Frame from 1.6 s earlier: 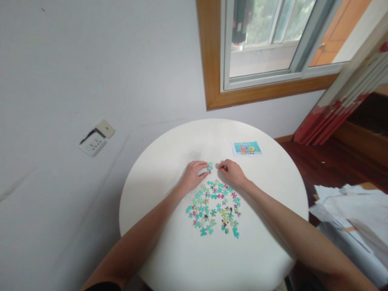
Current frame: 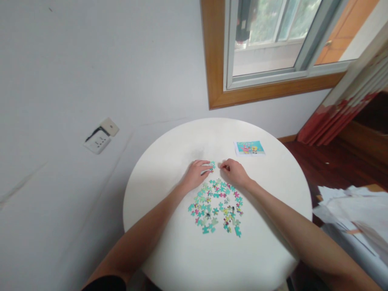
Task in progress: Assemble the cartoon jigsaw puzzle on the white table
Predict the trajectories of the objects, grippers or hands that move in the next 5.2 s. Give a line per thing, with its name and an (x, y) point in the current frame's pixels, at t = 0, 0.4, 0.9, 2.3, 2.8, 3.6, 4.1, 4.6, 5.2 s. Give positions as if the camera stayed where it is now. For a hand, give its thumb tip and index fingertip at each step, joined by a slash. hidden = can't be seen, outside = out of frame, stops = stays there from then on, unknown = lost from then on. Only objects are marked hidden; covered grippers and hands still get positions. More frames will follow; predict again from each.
right hand: (224, 169)/(220, 169) (224, 169)/(220, 169) (225, 169)/(220, 169) (224, 169)/(220, 170) (224, 174)/(220, 174) (227, 178)/(224, 181) (229, 171)/(228, 173) (226, 196)/(224, 201) (234, 218)/(231, 215)

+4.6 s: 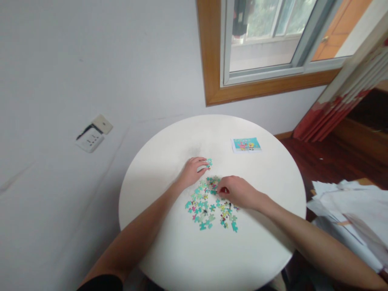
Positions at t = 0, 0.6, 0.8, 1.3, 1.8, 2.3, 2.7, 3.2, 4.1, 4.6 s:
teal and yellow jigsaw piece: (227, 205) (228, 206) (226, 202) (223, 176) (212, 166) stops
right hand: (223, 193)/(221, 198) (231, 214)/(228, 211) (232, 213)/(226, 208) (225, 178)/(221, 179) (215, 166)/(213, 169) (214, 165)/(213, 167) (221, 160)/(219, 163) stops

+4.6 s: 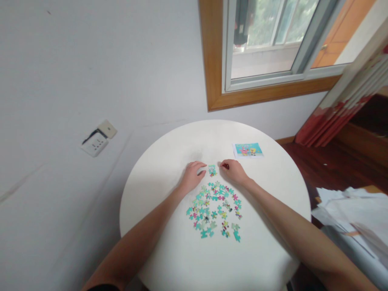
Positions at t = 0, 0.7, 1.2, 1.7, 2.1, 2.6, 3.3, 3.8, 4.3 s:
left hand: (205, 170)/(207, 167) (205, 171)/(208, 168) (205, 171)/(208, 168) (206, 171)/(208, 169) (206, 171)/(208, 169) (206, 172)/(208, 169) (206, 174)/(209, 169) (206, 174)/(209, 169) (205, 180)/(207, 175)

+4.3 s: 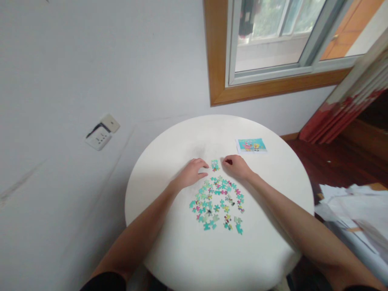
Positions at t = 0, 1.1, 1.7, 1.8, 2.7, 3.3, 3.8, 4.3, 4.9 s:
light green jigsaw piece: hidden (205, 167) (209, 162) stops
left hand: (207, 174)/(210, 170) (205, 168)/(204, 168) (208, 162)/(209, 162) (208, 161)/(209, 162) (209, 161)/(209, 161) (210, 163)/(211, 162) (210, 163)/(211, 163) (204, 163)/(212, 162) (203, 162)/(212, 160)
right hand: (225, 163)/(223, 166) (222, 163)/(220, 162) (219, 169)/(215, 162) stops

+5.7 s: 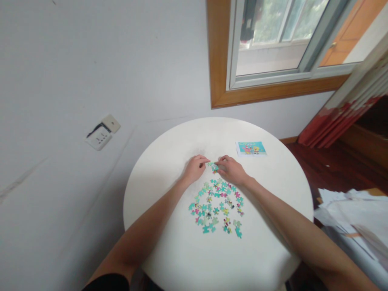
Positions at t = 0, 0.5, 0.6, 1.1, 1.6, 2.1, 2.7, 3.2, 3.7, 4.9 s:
left hand: (204, 164)/(211, 163) (204, 164)/(210, 163) (204, 164)/(210, 163) (212, 168)/(213, 162) (213, 169)/(214, 162) (213, 168)/(213, 161) (210, 164)/(212, 161) stops

